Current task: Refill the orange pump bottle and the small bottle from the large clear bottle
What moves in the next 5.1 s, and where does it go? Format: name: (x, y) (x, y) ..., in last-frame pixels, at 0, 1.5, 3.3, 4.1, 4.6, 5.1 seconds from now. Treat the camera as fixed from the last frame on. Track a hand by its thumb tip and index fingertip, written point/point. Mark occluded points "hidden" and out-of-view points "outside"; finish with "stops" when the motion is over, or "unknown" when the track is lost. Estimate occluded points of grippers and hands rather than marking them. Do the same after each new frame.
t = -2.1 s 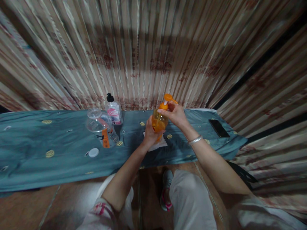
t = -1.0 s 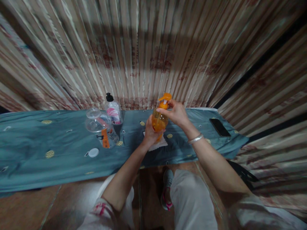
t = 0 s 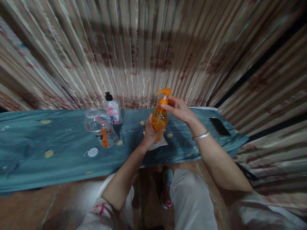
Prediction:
right hand: (154, 106)/(160, 105) (158, 108)/(160, 107) (154, 106)/(161, 110) (154, 105)/(162, 110) (154, 106)/(161, 111) (171, 119)/(167, 118)

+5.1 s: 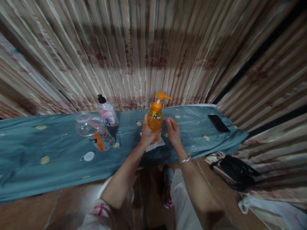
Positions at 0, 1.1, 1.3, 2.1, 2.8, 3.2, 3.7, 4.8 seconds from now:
orange pump bottle: hidden (134, 122) (138, 122) (143, 126) (146, 132) stops
orange pump head: hidden (129, 95) (135, 95) (146, 97) (151, 110) (151, 110) (146, 109) (142, 108)
white tissue: (156, 144) (153, 137) (155, 126) (154, 137) (150, 146) stops
right hand: (167, 118)/(164, 118) (151, 129)/(158, 133) (156, 121)/(158, 123) (152, 122)/(148, 121) (143, 122)/(144, 117) (133, 118)/(136, 117) (125, 121)/(132, 114) (124, 122)/(132, 119)

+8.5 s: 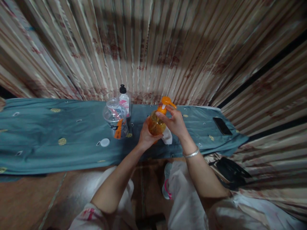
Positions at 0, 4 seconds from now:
right hand: (150, 113)/(156, 110) (159, 130)/(161, 119)

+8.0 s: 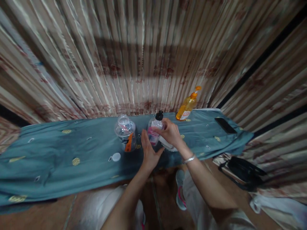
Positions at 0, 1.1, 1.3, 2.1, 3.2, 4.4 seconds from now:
small clear bottle with pink label: (154, 132) (155, 155) (154, 156) hidden (152, 161) hidden
black pump cap: (159, 116) (158, 137) (157, 138) (158, 141) (155, 142) hidden
right hand: (149, 128)/(156, 124) (156, 139)/(159, 137) (153, 140)/(156, 137) (155, 143)/(155, 140) (152, 143)/(154, 141) (142, 144)/(142, 143)

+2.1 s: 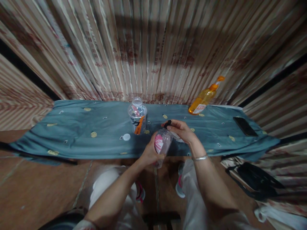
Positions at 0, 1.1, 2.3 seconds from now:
right hand: (164, 128)/(164, 126) (161, 127)/(162, 127) (150, 130)/(150, 129)

